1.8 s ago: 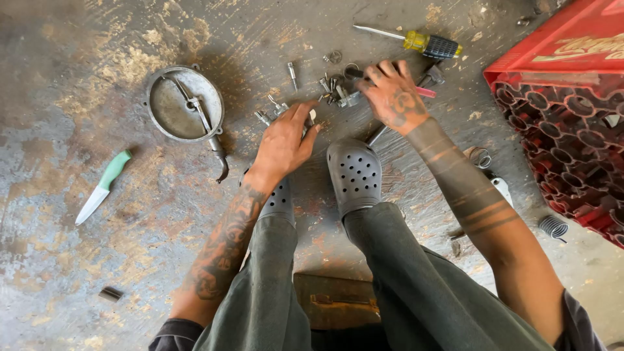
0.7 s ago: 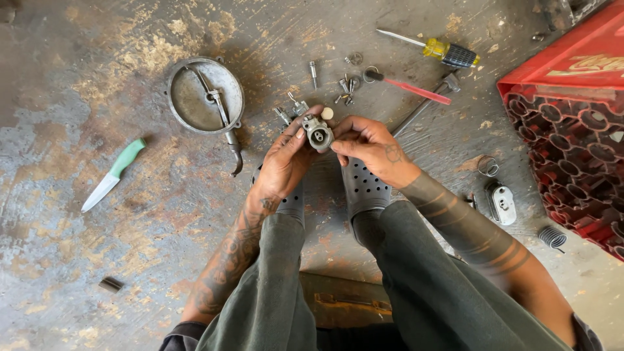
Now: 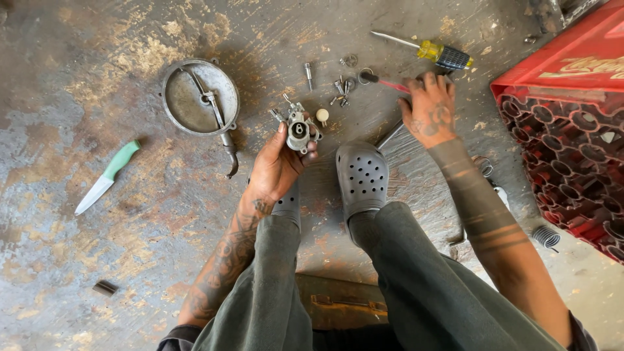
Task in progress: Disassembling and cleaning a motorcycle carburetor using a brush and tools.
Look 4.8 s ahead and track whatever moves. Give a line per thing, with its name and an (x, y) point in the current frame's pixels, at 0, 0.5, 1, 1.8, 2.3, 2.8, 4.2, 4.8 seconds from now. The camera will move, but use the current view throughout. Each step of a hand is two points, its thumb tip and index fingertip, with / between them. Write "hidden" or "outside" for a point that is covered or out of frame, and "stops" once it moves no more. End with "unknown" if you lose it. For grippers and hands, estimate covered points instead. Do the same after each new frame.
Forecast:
small metal carburetor float bowl: (298, 133) (297, 135) (305, 139) (299, 133) (310, 144) (297, 130) (295, 139) (306, 141)
red-pink toothbrush: (400, 88) (389, 112) (366, 125) (388, 125) (384, 128) (366, 152) (391, 141) (371, 136)
left hand: (280, 126)/(305, 116) (279, 128)/(302, 114) (287, 133)/(304, 123) (281, 132)/(288, 114) (294, 138)/(309, 126) (284, 135)/(283, 115) (275, 139)/(282, 117) (286, 137)/(300, 123)
right hand: (400, 102)/(405, 85) (386, 119)/(387, 108) (363, 130)/(361, 119) (393, 136)/(389, 127) (381, 131)/(370, 122) (374, 158)/(364, 149) (393, 150)/(387, 145) (367, 138)/(364, 134)

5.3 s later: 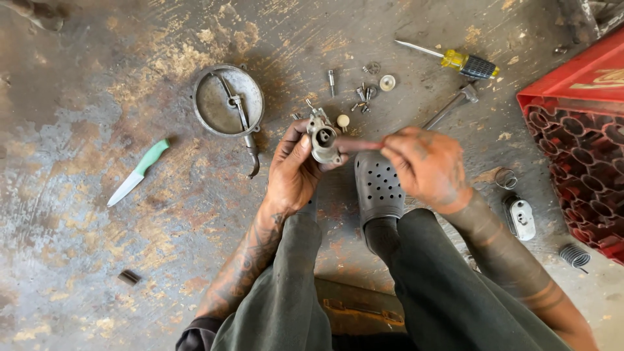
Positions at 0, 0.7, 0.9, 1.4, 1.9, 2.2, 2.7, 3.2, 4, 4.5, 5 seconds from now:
small metal carburetor float bowl: (324, 140) (321, 140) (322, 140) (319, 140) (323, 144) (320, 146) (323, 150) (325, 157) (326, 157) (331, 160) (335, 167)
red-pink toothbrush: (395, 145) (406, 132) (403, 130) (390, 141) (389, 152) (397, 143) (411, 135) (411, 140) (392, 157) (397, 158) (411, 139)
left hand: (304, 140)/(316, 124) (303, 140)/(313, 122) (301, 139)/(312, 120) (301, 137)/(315, 119) (304, 138)/(322, 119) (303, 136)/(319, 125) (306, 140)/(327, 130) (317, 142)/(336, 134) (315, 142)/(333, 137) (321, 144)/(338, 138) (324, 150)/(340, 144)
right hand: (389, 149)/(388, 144) (388, 138)/(383, 128) (387, 138)/(381, 127) (374, 149)/(367, 139) (373, 158)/(366, 150) (382, 150)/(374, 138) (393, 142)/(384, 131) (393, 145)/(382, 136) (374, 168)/(365, 158) (379, 166)/(372, 158) (398, 142)/(390, 134)

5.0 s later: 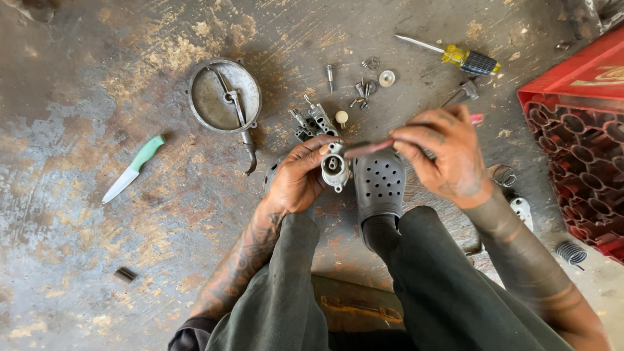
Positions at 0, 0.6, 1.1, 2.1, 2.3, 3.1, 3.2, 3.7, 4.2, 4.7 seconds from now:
small metal carburetor float bowl: (334, 167) (343, 168) (340, 167) (341, 173) (341, 175) (335, 177) (338, 179) (332, 179) (342, 176) (344, 171)
red-pink toothbrush: (411, 139) (415, 136) (412, 137) (422, 140) (420, 144) (429, 139) (421, 144) (428, 135) (422, 138) (408, 151)
left hand: (323, 149)/(339, 143) (334, 149)/(346, 148) (326, 151)/(339, 144) (329, 156)/(341, 150) (330, 157)/(342, 151) (324, 159)/(339, 156) (325, 160)/(338, 156) (326, 161)/(339, 160) (331, 157)/(344, 162) (330, 152)/(340, 147)
right hand: (398, 142)/(390, 134) (405, 138)/(397, 131) (406, 138)/(395, 133) (409, 141)/(402, 133) (404, 145)/(398, 137) (412, 145)/(406, 133) (404, 149)/(396, 138) (411, 136)/(402, 128) (406, 141)/(397, 134) (394, 151)/(384, 143)

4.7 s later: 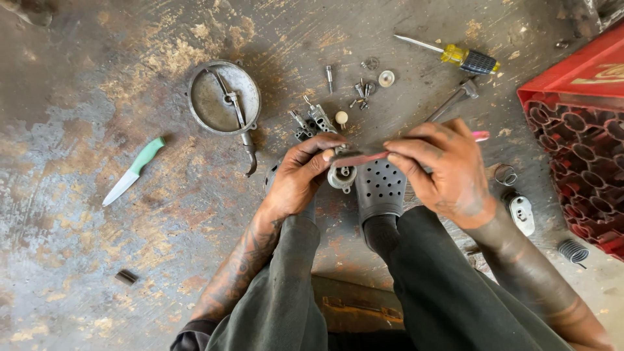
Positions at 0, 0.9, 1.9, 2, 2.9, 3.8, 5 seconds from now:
small metal carburetor float bowl: (342, 172) (343, 163) (338, 158) (338, 161) (337, 162) (340, 166) (342, 161)
red-pink toothbrush: (406, 151) (398, 160) (409, 153) (420, 135) (403, 153) (405, 156) (439, 144)
right hand: (391, 151)/(381, 144) (381, 163)/(374, 158) (395, 153)/(387, 147) (409, 135)/(403, 132) (397, 154)/(385, 146) (390, 159)/(381, 151) (418, 146)/(419, 136)

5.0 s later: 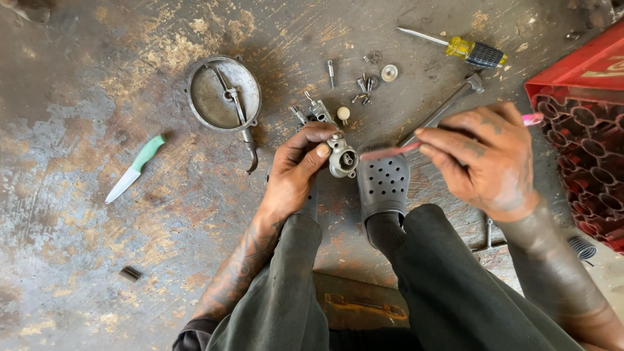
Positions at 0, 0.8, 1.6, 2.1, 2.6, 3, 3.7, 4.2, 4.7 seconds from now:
small metal carburetor float bowl: (342, 158) (287, 108) (298, 64) (305, 86) (313, 145) outside (354, 121) (360, 136) (364, 153)
red-pink toothbrush: (441, 140) (455, 124) (444, 122) (426, 123) (431, 112) (462, 108) (429, 149) (451, 130) (457, 126)
left hand: (328, 149)/(338, 139) (270, 100)/(279, 84) (296, 71)/(298, 46) (295, 78)/(302, 62) (287, 132)/(314, 105) outside/(417, 300) (338, 117)/(356, 73) (338, 130)/(355, 109) (344, 139)/(367, 119)
right hand: (420, 143)/(420, 132) (453, 130)/(451, 121) (443, 128)/(441, 122) (422, 139)/(417, 124) (429, 129)/(428, 117) (464, 129)/(461, 110) (420, 163)/(418, 145) (443, 141)/(432, 136) (455, 130)/(435, 119)

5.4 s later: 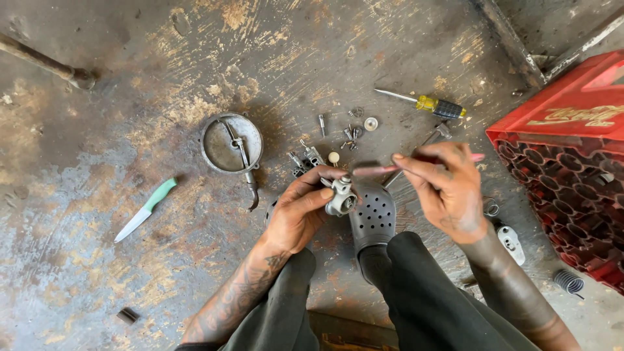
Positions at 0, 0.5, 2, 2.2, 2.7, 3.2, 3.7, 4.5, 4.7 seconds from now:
small metal carburetor float bowl: (340, 196) (340, 188) (323, 172) (315, 169) (321, 172) (321, 174) (321, 174) (325, 178) (327, 177)
red-pink toothbrush: (415, 165) (413, 175) (382, 183) (399, 166) (384, 184) (393, 180) (391, 181) (392, 186) (389, 190)
left hand: (329, 193)/(343, 177) (338, 190)/(337, 165) (303, 161)/(318, 157) (293, 164)/(306, 155) (301, 168)/(315, 145) (303, 171)/(315, 148) (304, 173)/(315, 151) (307, 173)/(322, 153) (308, 172)/(324, 151)
right hand: (406, 168)/(395, 161) (403, 177)/(388, 170) (378, 182)/(363, 178) (401, 170)/(389, 162) (376, 187)/(364, 180) (392, 182)/(372, 178) (383, 184)/(365, 178) (387, 186)/(367, 181) (382, 192)/(362, 187)

